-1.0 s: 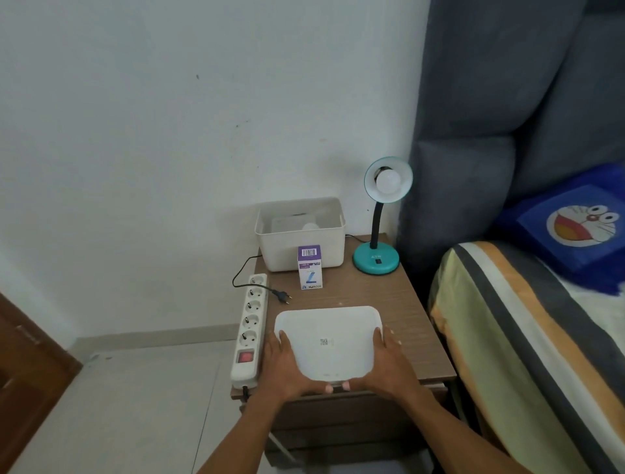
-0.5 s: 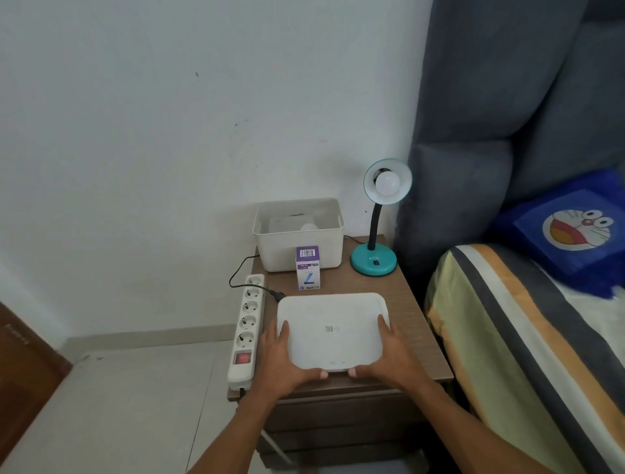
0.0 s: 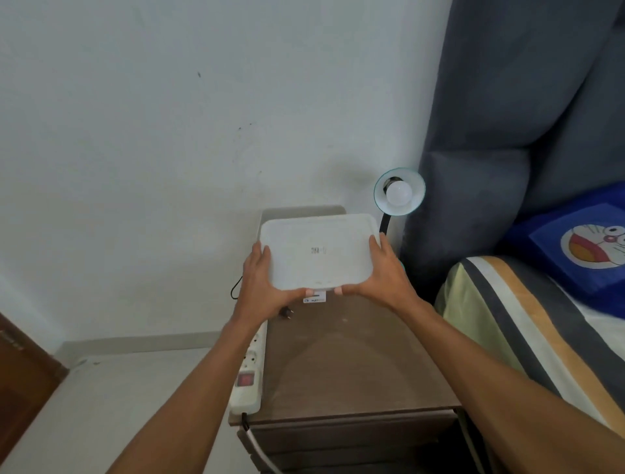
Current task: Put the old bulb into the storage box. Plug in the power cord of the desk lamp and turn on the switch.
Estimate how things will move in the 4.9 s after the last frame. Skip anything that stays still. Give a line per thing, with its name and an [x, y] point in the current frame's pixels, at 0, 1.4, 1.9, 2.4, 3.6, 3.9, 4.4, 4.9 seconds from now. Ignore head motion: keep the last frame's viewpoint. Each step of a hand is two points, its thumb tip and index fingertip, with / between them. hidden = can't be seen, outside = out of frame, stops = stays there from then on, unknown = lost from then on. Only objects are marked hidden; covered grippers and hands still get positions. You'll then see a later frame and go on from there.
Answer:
white plastic box lid: [319, 251] [304, 222] stops
black power plug with cord: [286, 312] [286, 312] [286, 312] [286, 312] [285, 309] [280, 306] [260, 296] [255, 302]
left hand: [315, 292]/[269, 243] [299, 240]/[272, 225] [298, 241]/[271, 227] [287, 250]/[252, 222] [277, 360]/[240, 319] [275, 354]/[240, 319] [269, 348]/[243, 316] [269, 348]/[244, 316]
right hand: [333, 292]/[362, 239] [314, 243]/[344, 213] [316, 245]/[343, 214] [322, 243]/[340, 216] [277, 317]/[279, 306] [271, 310]/[273, 306] [252, 290]/[257, 285] [248, 304]/[252, 300]

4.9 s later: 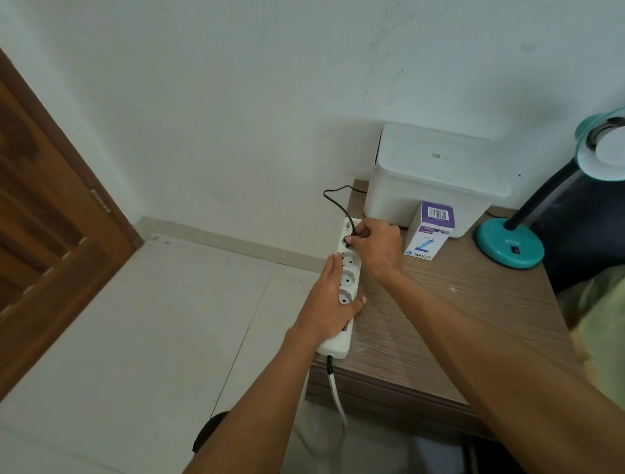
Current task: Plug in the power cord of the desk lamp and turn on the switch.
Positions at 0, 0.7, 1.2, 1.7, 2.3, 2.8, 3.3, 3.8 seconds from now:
left hand: [365, 297]/[340, 251] [363, 299]/[334, 253] [398, 302]/[383, 253] [510, 298]/[485, 252] [522, 309]/[494, 246] [521, 310]/[488, 249] stops
right hand: [348, 238]/[353, 236] [347, 241]/[353, 237] [459, 268]/[467, 255] [526, 289]/[555, 266] [505, 274]/[522, 250] [511, 274]/[522, 250] stops

